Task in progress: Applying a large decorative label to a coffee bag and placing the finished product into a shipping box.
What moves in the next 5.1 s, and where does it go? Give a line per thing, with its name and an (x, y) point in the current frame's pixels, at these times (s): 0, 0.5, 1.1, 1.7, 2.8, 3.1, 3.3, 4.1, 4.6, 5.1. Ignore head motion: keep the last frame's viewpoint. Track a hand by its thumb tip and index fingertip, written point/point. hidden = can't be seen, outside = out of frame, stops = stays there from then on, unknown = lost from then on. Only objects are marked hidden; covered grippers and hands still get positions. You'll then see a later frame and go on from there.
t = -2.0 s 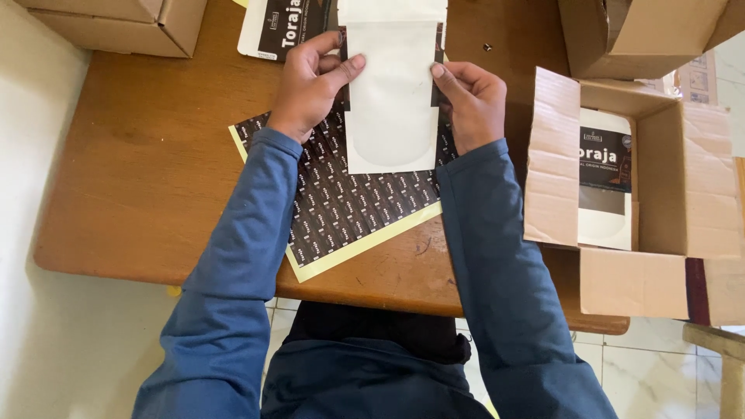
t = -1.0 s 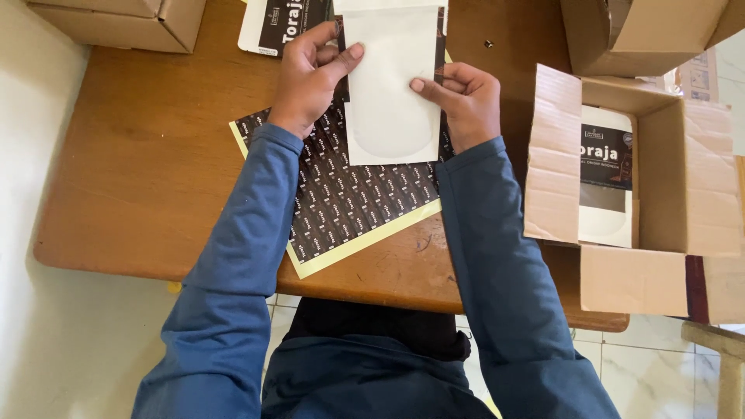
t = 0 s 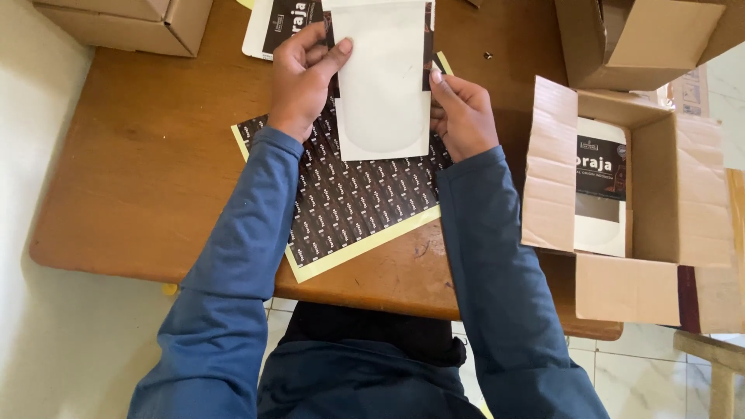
white coffee pouch with dark Toraja label: (381, 70) (375, 69) (380, 72) (378, 70) (410, 57) (409, 59) (404, 59) (410, 60) (403, 74) (407, 77)
left hand: (349, 41)/(349, 28) (345, 39)/(344, 25) (350, 41)/(351, 26) (348, 40)/(346, 25) (377, 66)/(365, 74) (398, 96)/(396, 80) (387, 71)/(356, 100) (404, 81)/(399, 81) (402, 86)/(399, 80) (405, 89)/(400, 91)
right hand: (430, 79)/(419, 88) (417, 98)/(411, 82) (418, 87)/(417, 91) (423, 80)/(422, 95) (448, 65)/(455, 81) (453, 63)/(453, 84) (412, 89)/(417, 82) (418, 85)/(419, 71) (415, 83)/(417, 91) (419, 86)/(418, 85)

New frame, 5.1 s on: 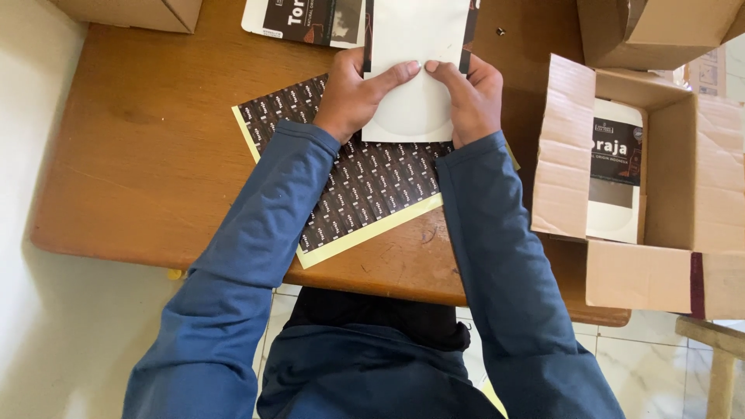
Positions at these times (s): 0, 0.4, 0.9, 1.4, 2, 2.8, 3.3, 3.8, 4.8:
white coffee pouch with dark Toraja label: (417, 52) (417, 54) (419, 54) (408, 46) (407, 56) (409, 51) (420, 37) (420, 29) (420, 5)
left hand: (415, 66)/(409, 68) (415, 68)/(411, 67) (416, 68)/(410, 73) (420, 65)/(404, 47) (406, 54)/(406, 56) (412, 60)/(407, 51) (399, 50)/(375, 79) (405, 59)/(391, 64) (408, 56)/(391, 66)
right hand: (429, 63)/(428, 62) (434, 60)/(429, 64) (434, 63)/(431, 68) (449, 49)/(452, 49) (431, 62)/(424, 63) (418, 69)/(425, 54) (412, 73)/(419, 58) (433, 55)/(424, 55) (419, 76)/(424, 66)

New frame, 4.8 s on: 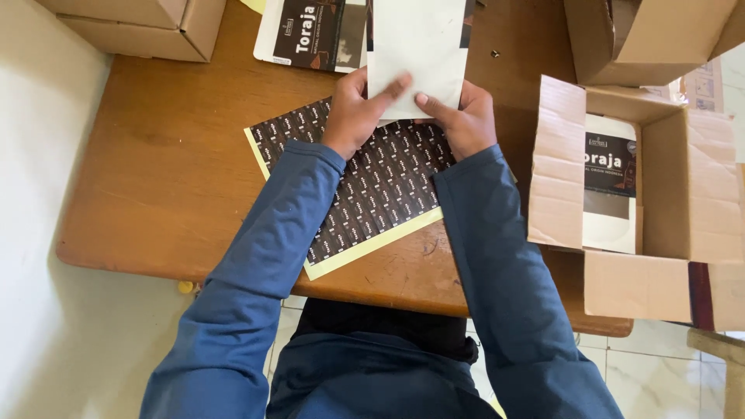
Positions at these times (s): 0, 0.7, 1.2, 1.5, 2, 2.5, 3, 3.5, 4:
white coffee pouch with dark Toraja label: (417, 35) (415, 20) (408, 17) (416, 18) (423, 16) (412, 15) (426, 24) (420, 36) (409, 53)
left hand: (406, 81)/(392, 89) (413, 92)/(399, 79) (397, 72)/(400, 88) (411, 93)/(398, 89) (382, 65)/(397, 79) (405, 87)/(395, 70) (385, 68)/(399, 78) (385, 68)/(365, 104) (401, 79)/(384, 96)
right hand: (418, 98)/(422, 89) (429, 85)/(427, 89) (417, 93)/(427, 92) (433, 79)/(432, 88) (434, 84)/(433, 80) (428, 90)/(429, 86) (424, 86)/(428, 79) (444, 72)/(428, 73) (443, 72)/(423, 79)

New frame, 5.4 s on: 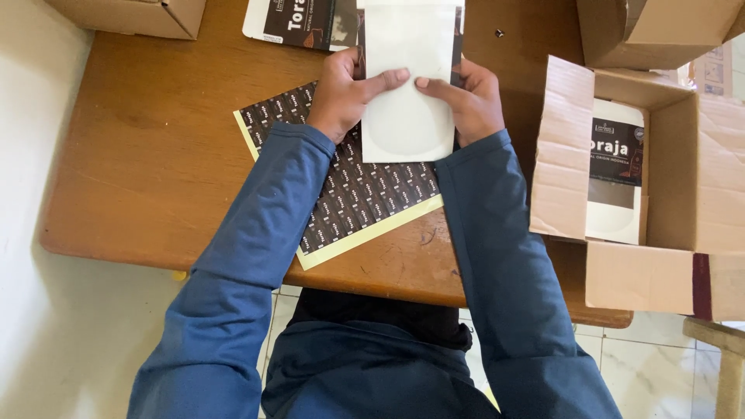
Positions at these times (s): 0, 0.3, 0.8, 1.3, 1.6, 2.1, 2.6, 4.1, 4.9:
white coffee pouch with dark Toraja label: (409, 72) (409, 76) (407, 96) (409, 103) (410, 105) (409, 116) (407, 124) (411, 126) (404, 117)
left hand: (404, 73)/(394, 62) (403, 73)/(389, 65) (401, 62)/(394, 74) (403, 70)/(388, 85) (406, 75)/(406, 72) (404, 69)/(402, 67) (404, 68)/(401, 72) (403, 64)/(402, 61) (388, 50)/(392, 55)
right hand: (418, 85)/(423, 66) (415, 84)/(422, 68) (415, 79)/(423, 81) (416, 78)/(418, 75) (407, 94)/(416, 75) (420, 72)/(424, 80) (422, 72)/(425, 74) (427, 68)/(429, 68) (448, 55)/(449, 74)

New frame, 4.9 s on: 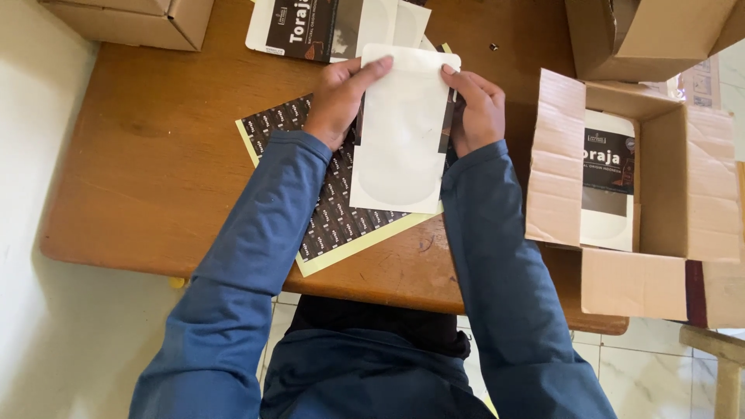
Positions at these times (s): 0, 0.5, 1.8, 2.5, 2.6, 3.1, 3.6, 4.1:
white coffee pouch with dark Toraja label: (403, 128) (402, 142) (400, 138) (401, 130) (404, 129) (395, 114) (424, 91) (414, 99)
left hand: (387, 64)/(392, 68) (403, 81)/(398, 81) (382, 47)/(362, 88) (379, 49)/(350, 89) (379, 48)/(355, 81) (380, 50)/(377, 57) (423, 81)/(418, 38) (410, 74)/(437, 73)
right hand: (445, 68)/(446, 87) (430, 70)/(432, 96) (446, 61)/(437, 94) (436, 68)/(440, 98) (440, 66)/(437, 93) (430, 83)/(427, 94) (503, 45)/(443, 54) (434, 68)/(490, 29)

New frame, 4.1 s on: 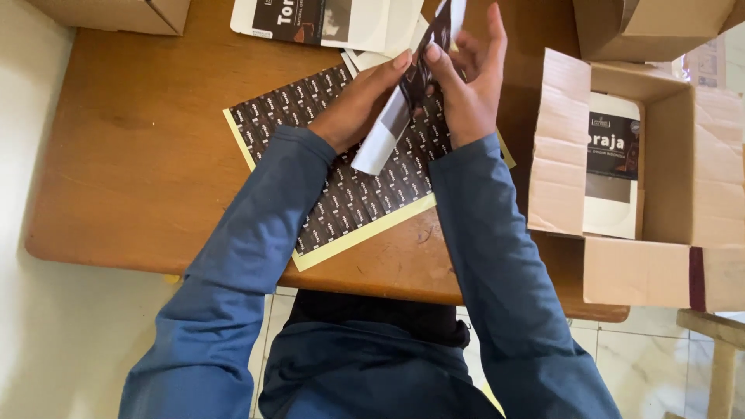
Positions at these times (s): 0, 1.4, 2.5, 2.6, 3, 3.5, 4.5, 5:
white coffee pouch with dark Toraja label: (411, 84) (411, 40) outside (412, 2) outside outside (470, 35) (483, 49)
open cardboard shipping box: (639, 166) (639, 166) (639, 166) (639, 166) (639, 166) (639, 166) (639, 166) (600, 175)
left hand: (406, 57)/(435, 56) (390, 52)/(374, 67) (389, 44)/(392, 36) (405, 62)/(393, 41) (374, 36)/(388, 42) (359, 30)/(371, 28) (435, 112)/(451, 81) (448, 131)/(446, 76)
right hand: (432, 50)/(491, 7) (406, 70)/(414, 60) (420, 62)/(422, 58) (417, 66)/(420, 61) (445, 45)/(427, 49) (469, 38)/(435, 50) (501, 133)/(493, 129) (502, 158)/(494, 146)

